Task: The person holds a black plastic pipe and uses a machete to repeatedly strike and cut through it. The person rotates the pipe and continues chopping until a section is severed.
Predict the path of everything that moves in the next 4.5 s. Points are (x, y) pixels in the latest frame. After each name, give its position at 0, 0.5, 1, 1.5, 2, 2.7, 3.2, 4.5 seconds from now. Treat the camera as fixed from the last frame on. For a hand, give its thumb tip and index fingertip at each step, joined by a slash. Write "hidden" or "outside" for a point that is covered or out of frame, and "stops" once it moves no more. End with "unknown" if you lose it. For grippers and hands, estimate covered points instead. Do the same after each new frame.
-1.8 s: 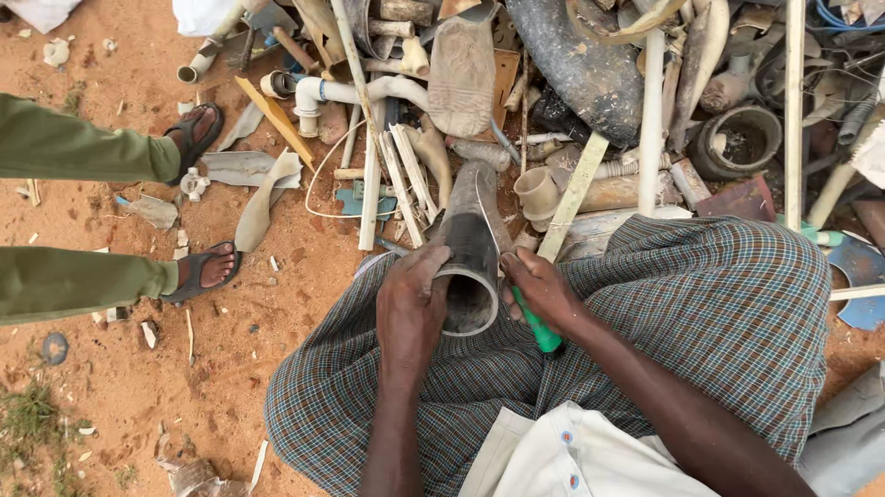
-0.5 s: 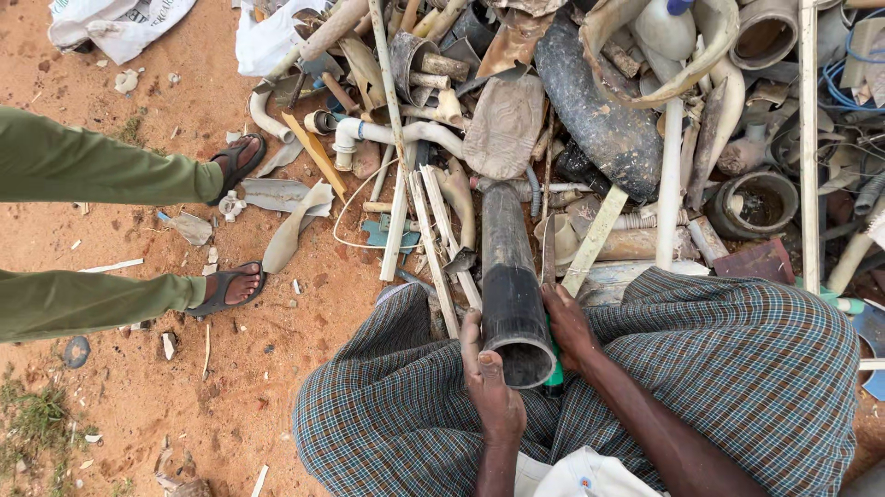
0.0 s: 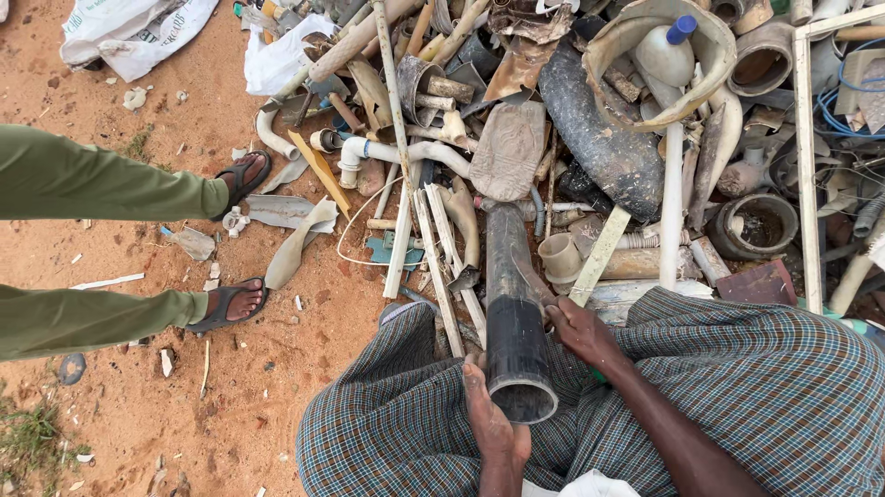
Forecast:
black and grey plastic pipe: (513, 306) (498, 292) (501, 297) (502, 290) (509, 293) (522, 295) (511, 282) (530, 283)
machete with green handle: (552, 304) (551, 285) (554, 292) (545, 293) (537, 291) (545, 321) (532, 349) (564, 364)
left hand: (467, 367)/(477, 352) (461, 358)/(462, 338) (468, 359)/(461, 341) (461, 352)/(459, 331) (456, 370)/(471, 340) (459, 359)/(470, 337) (444, 349)/(454, 329) (496, 358)/(493, 332)
right hand: (552, 307)/(556, 313) (553, 298)/(561, 302) (560, 303)/(564, 308) (554, 307)/(557, 303) (557, 311)/(557, 303) (557, 344)/(565, 350) (541, 364)/(545, 373) (555, 395)/(591, 385)

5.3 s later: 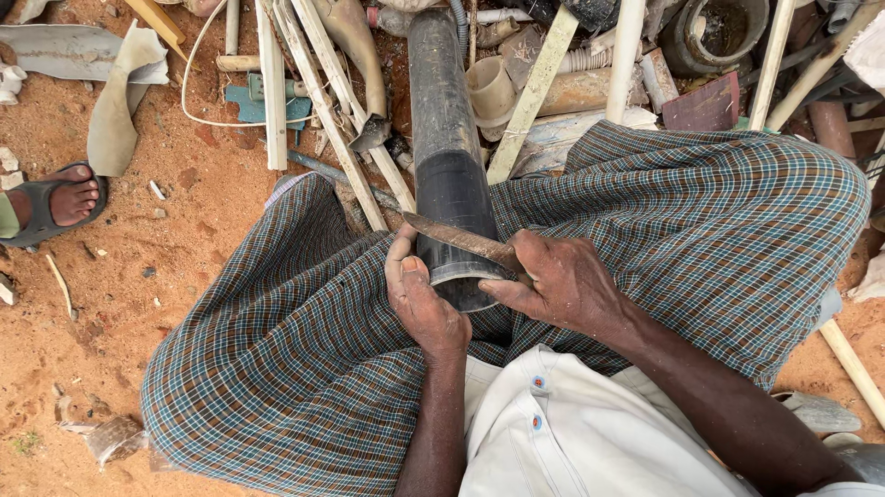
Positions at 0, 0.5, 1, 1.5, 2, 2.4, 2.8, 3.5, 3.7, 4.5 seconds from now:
black and grey plastic pipe: (448, 162) (450, 160) (451, 160) (455, 161) (450, 161) (453, 157) (428, 151) (419, 150) (430, 151) (426, 149)
machete with green handle: (491, 251) (494, 242) (490, 252) (498, 261) (506, 255) (506, 251) (498, 224) (426, 271) (448, 258) (428, 260)
left hand: (411, 266)/(407, 228) (408, 265)/(407, 227) (414, 264)/(409, 231) (414, 265)/(409, 227) (426, 263)/(416, 225) (462, 275)/(434, 229) (368, 274)/(369, 225) (345, 295)/(358, 254) (387, 263)/(368, 227) (365, 275)/(364, 235)
right hand: (488, 292)/(525, 271) (480, 295)/(520, 258) (488, 289)/(527, 269) (488, 296)/(531, 276) (500, 291)/(534, 270) (496, 281)/(524, 267) (493, 268)/(506, 250) (430, 292)/(467, 278) (440, 287)/(481, 269) (435, 289)/(472, 270)

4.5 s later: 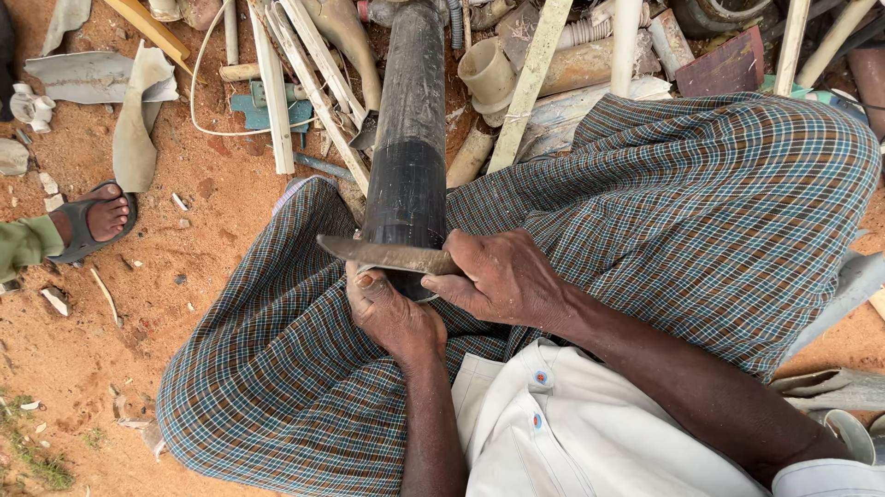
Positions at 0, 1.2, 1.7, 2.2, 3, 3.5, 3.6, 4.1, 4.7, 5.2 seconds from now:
black and grey plastic pipe: (411, 149) (429, 149) (426, 151) (427, 151) (432, 152) (437, 153) (438, 156) (410, 154) (412, 151) (410, 145)
machete with green handle: (422, 260) (476, 249) (511, 227) (508, 228) (525, 237) (542, 215) (540, 213) (548, 190) (537, 203) (478, 232)
left hand: (357, 280)/(360, 239) (411, 282)/(393, 237) (394, 279)/(383, 235) (403, 278)/(390, 234) (436, 278)/(413, 245) (442, 276)/(423, 243) (446, 278)/(425, 246) (388, 281)/(377, 237) (379, 278)/(368, 235) (363, 272)/(361, 228)
right hand: (430, 288)/(467, 266) (476, 284)/(507, 265) (491, 265)/(493, 241) (489, 263)/(494, 238) (520, 264)/(530, 228) (516, 262)/(520, 240) (513, 255)/(519, 232) (524, 228)/(530, 210) (514, 242)/(513, 216) (463, 262)/(462, 234)

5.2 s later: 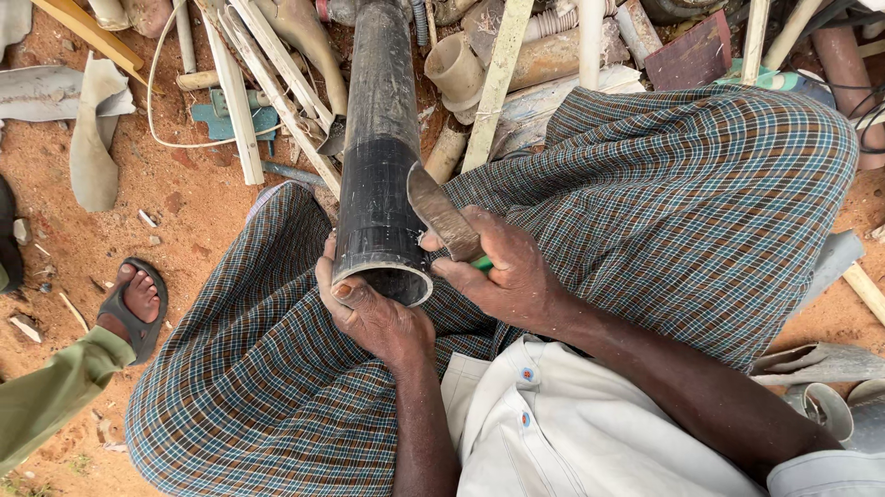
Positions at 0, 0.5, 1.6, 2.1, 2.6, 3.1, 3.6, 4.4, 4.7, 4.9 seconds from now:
black and grey plastic pipe: (380, 150) (378, 139) (382, 136) (393, 144) (382, 159) (377, 164) (363, 153) (308, 159) (308, 155) (319, 142)
machete with green handle: (456, 237) (443, 240) (418, 221) (423, 211) (473, 191) (439, 200) (403, 213) (390, 165) (433, 111) (372, 152)
left hand: (337, 288)/(335, 237) (320, 284)/(323, 234) (315, 278)/(312, 237) (331, 284)/(318, 244) (321, 280)/(305, 256) (403, 276)/(283, 290) (339, 267)/(259, 270) (231, 242)/(188, 247) (216, 245)/(173, 250) (215, 246)/(174, 247)
right hand: (442, 269)/(439, 240) (432, 265)/(440, 237) (425, 245)/(430, 252) (433, 233)/(438, 233) (468, 218)/(469, 175) (456, 248)/(454, 205) (454, 234)/(441, 199) (419, 178)/(405, 133) (442, 153)/(437, 113) (426, 188)/(414, 146)

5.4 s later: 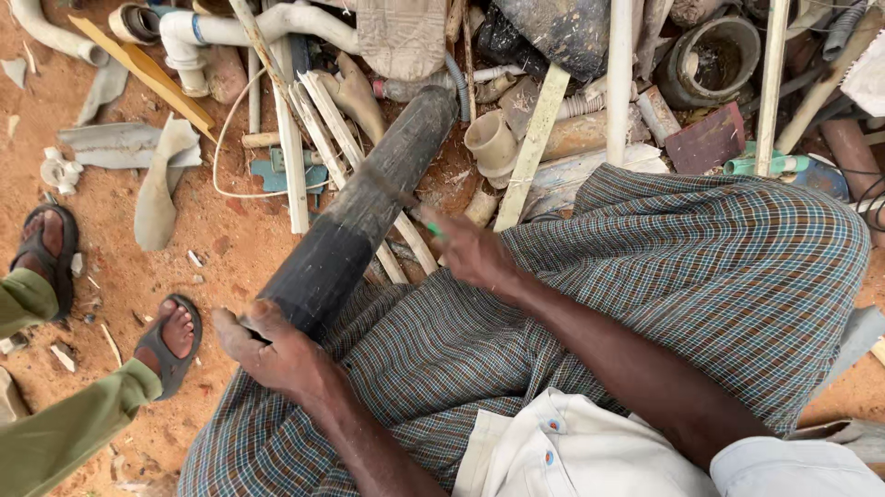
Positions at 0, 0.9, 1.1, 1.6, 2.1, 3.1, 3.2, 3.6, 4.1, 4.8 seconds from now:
black and grey plastic pipe: (357, 214) (343, 229) (349, 225) (340, 221) (340, 228) (347, 240) (344, 244) (360, 258) (341, 249) (362, 254)
machete with green handle: (409, 206) (376, 244) (470, 199) (432, 198) (399, 218) (472, 199) (458, 204) (479, 199) (465, 189) (390, 251)
left hand: (253, 301)/(220, 308) (261, 308)/(205, 297) (255, 301)/(210, 296) (239, 301)/(203, 299) (239, 305)/(198, 306) (287, 299)/(239, 300) (286, 300)/(239, 301) (294, 308)/(242, 309) (272, 316)/(200, 323) (301, 326)/(243, 307)
right hand: (445, 236)/(436, 197) (433, 275)/(424, 232) (459, 239)/(464, 200) (442, 237)/(443, 190) (433, 241)/(435, 189) (461, 223)/(469, 188) (457, 228)/(464, 191) (469, 222)/(475, 190) (466, 218)/(468, 180) (433, 282)/(417, 242)

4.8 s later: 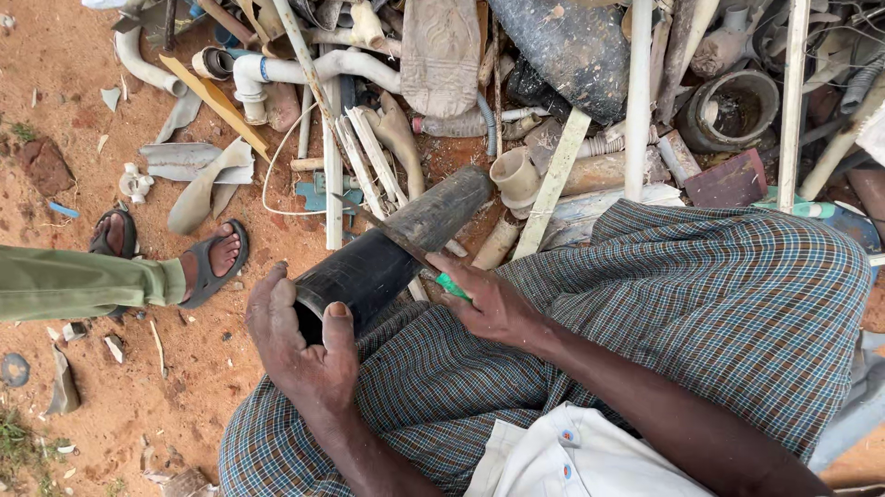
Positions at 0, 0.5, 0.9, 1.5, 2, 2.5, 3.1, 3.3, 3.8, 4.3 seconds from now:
machete with green handle: (418, 255) (427, 257) (424, 264) (461, 220) (434, 250) (392, 253) (456, 213) (380, 253) (382, 251) (429, 230)
left hand: (335, 306)/(289, 284) (352, 292)/(306, 271) (346, 295)/(302, 279) (354, 303)/(318, 286) (349, 301)/(317, 286) (344, 303)/(312, 284) (340, 307)/(311, 291) (340, 301)/(312, 289) (320, 299)/(295, 287) (297, 297)/(279, 284)
right hand: (455, 288)/(442, 248) (464, 303)/(458, 255) (452, 302)/(446, 254) (462, 266)/(464, 221) (451, 290)/(449, 241) (429, 295)/(420, 243) (460, 254)/(461, 213) (431, 299)/(418, 252) (427, 294)/(419, 239) (445, 277)/(443, 228)

